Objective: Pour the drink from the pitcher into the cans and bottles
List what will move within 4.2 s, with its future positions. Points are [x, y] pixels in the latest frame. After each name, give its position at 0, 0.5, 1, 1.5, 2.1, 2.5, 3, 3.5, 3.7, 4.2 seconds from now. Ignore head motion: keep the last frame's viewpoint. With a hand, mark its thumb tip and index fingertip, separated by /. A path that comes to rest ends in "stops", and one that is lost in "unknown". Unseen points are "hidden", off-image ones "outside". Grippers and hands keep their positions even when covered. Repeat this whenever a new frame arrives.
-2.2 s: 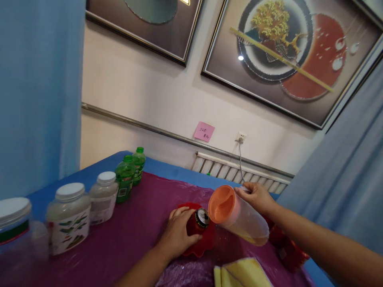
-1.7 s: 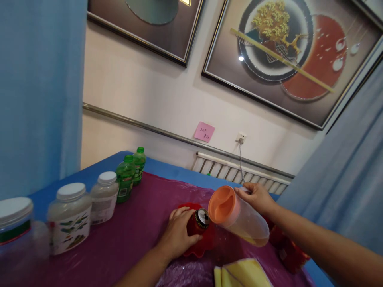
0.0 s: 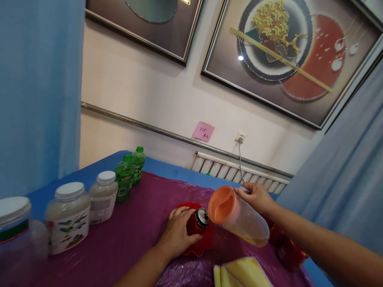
clear pitcher with orange lid: [238, 216] [238, 217] [238, 217] [237, 217] [235, 209] [239, 211] stops
red can with black rim: [198, 222] [198, 222] [198, 222] [199, 222] [196, 216] [195, 216] [195, 216] [197, 215] [201, 219] [213, 219]
left hand: [198, 239]/[197, 212] [199, 239]/[198, 211] [199, 238]/[198, 212] [198, 239]/[197, 211] [196, 228]/[195, 207] [196, 228]/[193, 206] [196, 227]/[194, 206] [199, 226]/[196, 203] [201, 229]/[198, 205] [203, 235]/[201, 205]
right hand: [235, 190]/[248, 196] [235, 190]/[248, 196] [235, 190]/[249, 196] [235, 190]/[248, 197] [254, 190]/[256, 203] [262, 200]/[258, 211] [240, 230]/[240, 229] [216, 243]/[216, 238] [207, 242]/[215, 217] [213, 227]/[218, 208]

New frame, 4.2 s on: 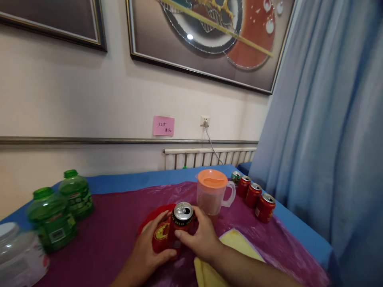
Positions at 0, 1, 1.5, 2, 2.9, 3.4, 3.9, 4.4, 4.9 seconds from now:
red can with black rim: [181, 224] [281, 222] [285, 229] stops
clear bottle with green neck label: outside outside outside outside outside outside [88, 261] [155, 219] [161, 226]
white bottle cap: hidden hidden hidden hidden hidden outside [65, 224] [179, 212] [190, 225]
left hand: [174, 246]/[167, 213] [164, 225]/[161, 210] [157, 228]/[155, 214] [129, 216]/[126, 210] unknown
right hand: [179, 235]/[183, 211] [279, 223]/[289, 218] outside outside outside outside outside [184, 234]/[186, 220] [186, 228]/[187, 225]

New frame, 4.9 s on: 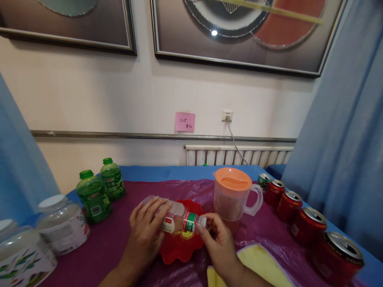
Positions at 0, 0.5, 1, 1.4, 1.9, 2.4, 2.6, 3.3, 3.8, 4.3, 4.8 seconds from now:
right hand: [198, 227]/[199, 223] [197, 228]/[198, 224] [199, 232]/[198, 218] [201, 230]/[203, 209] [203, 230]/[205, 208] [201, 229]/[206, 209] [201, 228]/[201, 215] [201, 229]/[204, 210] [200, 230]/[203, 212] [201, 229]/[203, 214] [200, 230]/[203, 215]

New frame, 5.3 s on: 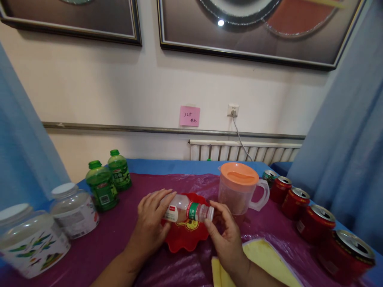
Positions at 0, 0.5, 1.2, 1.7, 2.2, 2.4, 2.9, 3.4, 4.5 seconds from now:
clear pitcher with orange lid: [236, 194] [236, 194] [236, 194] [236, 194] [234, 195] [237, 189] [226, 177] [226, 174] [224, 172]
white bottle cap: [210, 214] [210, 218] [205, 275] stops
left hand: [166, 214]/[176, 195] [174, 211]/[164, 192] [177, 214]/[171, 196] [181, 218]/[175, 197] [181, 221]/[175, 198] [180, 220]/[175, 198] [179, 221]/[174, 200] [181, 224]/[175, 201] [182, 227]/[177, 202]
right hand: [207, 220]/[210, 204] [205, 220]/[208, 215] outside/[207, 273] [263, 192]/[264, 190] [250, 171]/[259, 185] [247, 156]/[259, 171] [220, 138]/[238, 150] [212, 140]/[235, 147] [204, 141]/[230, 142]

